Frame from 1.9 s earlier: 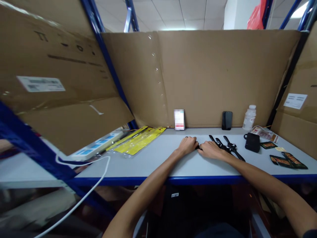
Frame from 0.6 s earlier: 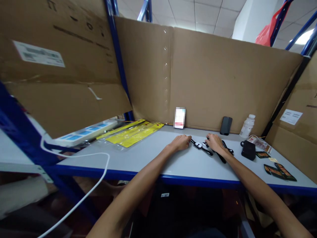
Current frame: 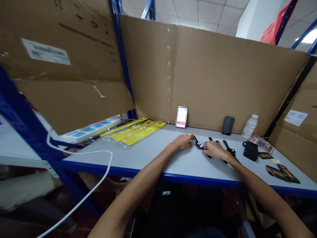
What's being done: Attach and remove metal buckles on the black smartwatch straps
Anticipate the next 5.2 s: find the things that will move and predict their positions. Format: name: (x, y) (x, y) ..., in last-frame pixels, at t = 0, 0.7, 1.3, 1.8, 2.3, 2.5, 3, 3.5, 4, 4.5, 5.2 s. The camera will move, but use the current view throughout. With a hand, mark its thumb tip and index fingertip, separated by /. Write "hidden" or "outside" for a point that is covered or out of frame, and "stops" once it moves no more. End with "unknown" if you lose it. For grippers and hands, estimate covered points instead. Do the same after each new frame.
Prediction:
left hand: (190, 143)/(192, 140) (195, 146)/(196, 145) (195, 146)/(195, 144) (191, 144)/(194, 143) (198, 149)/(202, 145) (202, 152)/(205, 145) (189, 136)/(192, 136) (204, 147)/(200, 147) (202, 143)/(198, 144) (201, 143)/(197, 145) (199, 144)/(197, 144)
right hand: (202, 151)/(205, 151) (204, 144)/(203, 144) (222, 138)/(223, 140) (214, 152)/(219, 150) (210, 148)/(213, 147) (212, 143)/(216, 143) (200, 149)/(204, 148) (206, 156)/(210, 156) (204, 153)/(207, 153) (203, 151)/(207, 152) (200, 150)/(204, 152)

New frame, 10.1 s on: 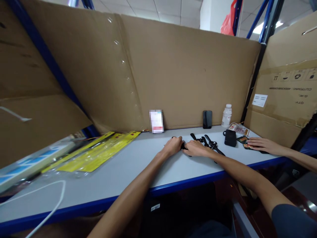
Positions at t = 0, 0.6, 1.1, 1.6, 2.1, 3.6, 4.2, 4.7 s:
black smartwatch: (183, 146) (184, 145) (186, 144) (182, 144) (178, 146) (181, 148) (176, 148) (176, 148)
left hand: (182, 142)/(181, 144) (177, 145)/(181, 144) (179, 141)/(182, 142) (168, 143)/(169, 142) (179, 143)/(185, 141) (186, 148)/(189, 143) (184, 145)/(186, 140) (176, 143)/(177, 140)
right hand: (185, 149)/(189, 151) (183, 150)/(187, 150) (183, 150)/(187, 150) (184, 149)/(188, 150) (184, 149)/(189, 149) (207, 139)/(212, 139) (210, 135)/(214, 137) (208, 139)/(214, 139)

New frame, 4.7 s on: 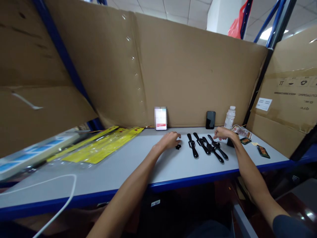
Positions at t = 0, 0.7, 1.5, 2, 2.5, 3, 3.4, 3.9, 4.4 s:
black smartwatch: (216, 145) (216, 145) (208, 131) (188, 139) (187, 143) (185, 145) (185, 144) (186, 145) (185, 146)
left hand: (179, 141)/(180, 139) (182, 144)/(180, 141) (174, 140)/(175, 139) (189, 137)/(186, 138) (185, 141)/(184, 144) unknown
right hand: (211, 140)/(216, 140) (218, 150)/(220, 146) (209, 135)/(215, 137) (191, 140)/(195, 145) (189, 147)/(190, 143) (189, 148)/(188, 143) (189, 148)/(189, 143) (189, 150)/(188, 146) (188, 152)/(187, 146)

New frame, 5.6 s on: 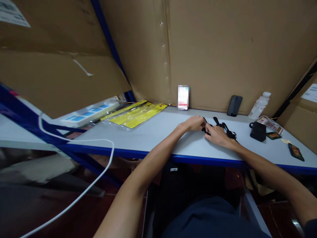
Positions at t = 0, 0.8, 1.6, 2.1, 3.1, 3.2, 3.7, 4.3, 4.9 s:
left hand: (202, 126)/(204, 128) (203, 124)/(205, 123) (203, 124)/(205, 122) (202, 124)/(203, 125) (204, 126)/(204, 126) (204, 125)/(203, 126) stops

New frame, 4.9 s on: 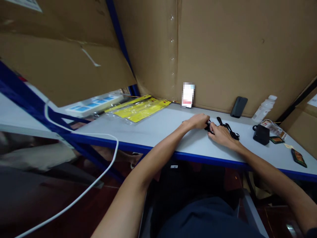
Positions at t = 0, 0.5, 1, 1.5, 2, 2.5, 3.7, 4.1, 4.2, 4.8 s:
black smartwatch: (234, 135) (234, 135) (234, 135) (234, 135) (237, 134) (242, 132) (230, 122) (236, 126) (238, 128) (240, 127)
left hand: (203, 124)/(206, 123) (200, 122)/(201, 120) (208, 127)/(209, 123) (202, 126)/(206, 126) (194, 122)/(195, 122) (203, 133)/(208, 129) (196, 124)/(200, 123) (204, 127)/(208, 122) (202, 130)/(206, 126) (202, 126)/(205, 122)
right hand: (210, 132)/(210, 130) (212, 126)/(213, 124) (227, 117)/(227, 118) (233, 128)/(237, 130) (232, 139)/(241, 139) (241, 138)/(245, 138) (229, 124)/(228, 125) (220, 121)/(217, 120) (234, 119)/(231, 119) (241, 134)/(244, 134)

